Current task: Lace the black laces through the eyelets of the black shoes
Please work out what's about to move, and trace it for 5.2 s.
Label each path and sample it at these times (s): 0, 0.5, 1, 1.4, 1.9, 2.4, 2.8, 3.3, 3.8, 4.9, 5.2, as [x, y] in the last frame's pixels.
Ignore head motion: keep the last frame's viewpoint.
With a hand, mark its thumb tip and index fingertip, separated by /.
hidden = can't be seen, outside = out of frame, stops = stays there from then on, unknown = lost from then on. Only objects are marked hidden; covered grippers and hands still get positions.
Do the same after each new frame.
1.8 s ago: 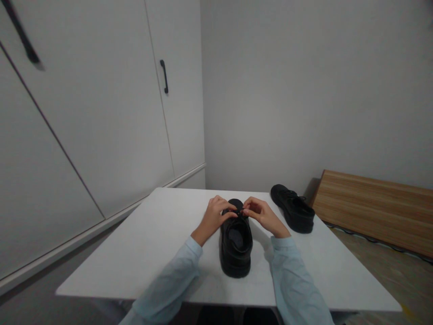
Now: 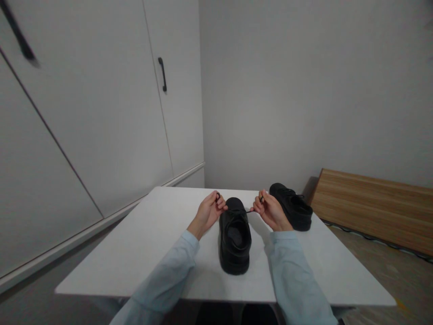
left hand: [220, 194]/[218, 199] [218, 196]/[213, 201] [216, 194]/[210, 201] [230, 209]/[228, 207] [230, 218]/[228, 217] [231, 217]/[228, 217] [232, 216]/[228, 217] [228, 219]/[229, 214] [224, 212]/[228, 214] [239, 212]/[237, 214] [238, 213]/[237, 213]
right hand: [261, 191]/[263, 201] [260, 195]/[266, 207] [261, 196]/[268, 208] [252, 202]/[255, 200] [244, 221]/[249, 221] [246, 223]/[242, 232] [246, 225]/[235, 223] [241, 209]/[234, 210] [242, 210]/[235, 212] [238, 214]/[233, 213] [239, 215]/[233, 212]

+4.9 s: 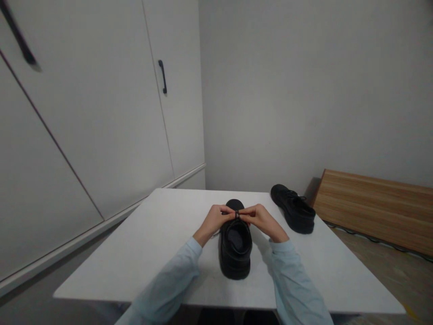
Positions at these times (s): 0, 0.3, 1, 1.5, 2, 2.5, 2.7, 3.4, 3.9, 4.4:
left hand: [239, 215]/[237, 216] [238, 216]/[237, 216] [237, 215]/[237, 216] [235, 215]/[236, 216] [230, 217]/[231, 219] [235, 219]/[231, 221] [235, 217]/[230, 220] [231, 218]/[224, 221] [229, 221]/[223, 223] [228, 223]/[223, 224]
right hand: [238, 217]/[233, 216] [239, 218]/[233, 215] [239, 214]/[238, 216] [240, 215]/[240, 217] [247, 218]/[246, 219] [240, 215]/[246, 221] [240, 214]/[246, 221] [244, 217]/[251, 222] [243, 220]/[251, 225] [243, 221]/[252, 226]

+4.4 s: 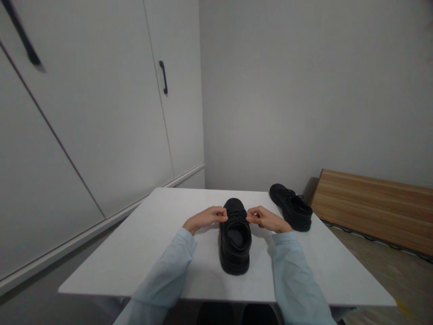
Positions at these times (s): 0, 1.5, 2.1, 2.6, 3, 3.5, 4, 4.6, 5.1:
black leather shoe: [235, 237] [234, 233] [233, 234] [247, 216] [264, 196] [266, 201] [265, 207] stops
left hand: [229, 221]/[224, 222] [220, 212]/[221, 215] stops
right hand: [244, 218]/[252, 224] [229, 254]/[230, 239] [232, 255]/[230, 253] [252, 221]/[254, 216] [266, 201]/[268, 197] [268, 210]/[267, 208] [277, 210]/[276, 207] [267, 206]/[263, 206] [235, 232]/[229, 233]

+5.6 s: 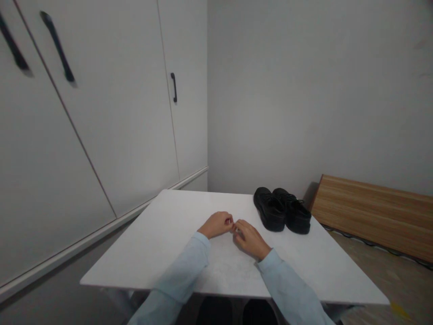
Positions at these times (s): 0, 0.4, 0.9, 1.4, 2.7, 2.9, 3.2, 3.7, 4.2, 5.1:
black leather shoe: [269, 209] [269, 209] [266, 207] [266, 208] [241, 222] [238, 225] [236, 227] stops
left hand: [231, 225]/[232, 225] [229, 223]/[230, 225] [227, 222]/[229, 225] [226, 222]/[228, 225] [229, 206]/[232, 203] [232, 207]/[235, 202] [237, 215]/[240, 207] stops
right hand: [239, 234]/[233, 234] [253, 219]/[248, 218] [269, 211]/[270, 203] [272, 213]/[271, 210] [238, 232]/[237, 231] [236, 236]/[235, 233] [235, 242]/[234, 238] [252, 214]/[250, 211] [241, 214]/[242, 215] [256, 202]/[256, 205]

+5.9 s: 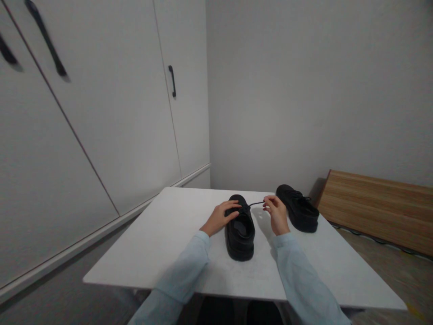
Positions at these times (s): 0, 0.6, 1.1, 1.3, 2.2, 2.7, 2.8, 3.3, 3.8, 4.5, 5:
black shoelace: [251, 206] [241, 208] [241, 209] [242, 209] [242, 210] [242, 210] [241, 210] [242, 209] stops
left hand: [238, 213]/[241, 207] [229, 202]/[230, 204] [227, 200]/[227, 198] [239, 208]/[238, 206] [239, 213]/[239, 212] [239, 212]/[239, 212] [239, 212]/[239, 212] [239, 212]/[240, 209] [241, 213]/[238, 210] [241, 211]/[238, 212] [237, 213]/[237, 210]
right hand: [264, 198]/[265, 200] [247, 209]/[245, 206] [245, 212]/[244, 209] [245, 213]/[244, 210] [246, 211]/[242, 210] [244, 213]/[242, 212] [244, 213]/[242, 213] [245, 211]/[243, 211] [245, 210]/[246, 210] [244, 210]/[244, 209] [249, 205]/[249, 207]

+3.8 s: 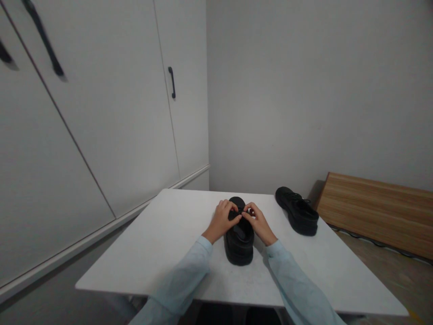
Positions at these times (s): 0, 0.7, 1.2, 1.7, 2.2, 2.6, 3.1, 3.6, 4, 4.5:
black shoelace: [241, 213] [242, 213] [243, 212] [244, 211] [248, 210] [248, 215] [249, 221] [245, 215] stops
left hand: [240, 216]/[238, 213] [240, 214]/[237, 215] [236, 215]/[236, 213] [236, 216]/[237, 209] [229, 211]/[230, 215] [224, 198]/[225, 218] [230, 201]/[234, 203] [232, 203]/[237, 206] [235, 206]/[237, 206] [237, 211]/[240, 210]
right hand: [244, 213]/[245, 213] [243, 213]/[244, 212] [248, 208]/[248, 209] [254, 205]/[253, 207] [259, 204]/[267, 201] [253, 204]/[249, 207] [283, 198]/[254, 210] [246, 210]/[246, 211] [245, 210]/[246, 212] [244, 206]/[246, 211]

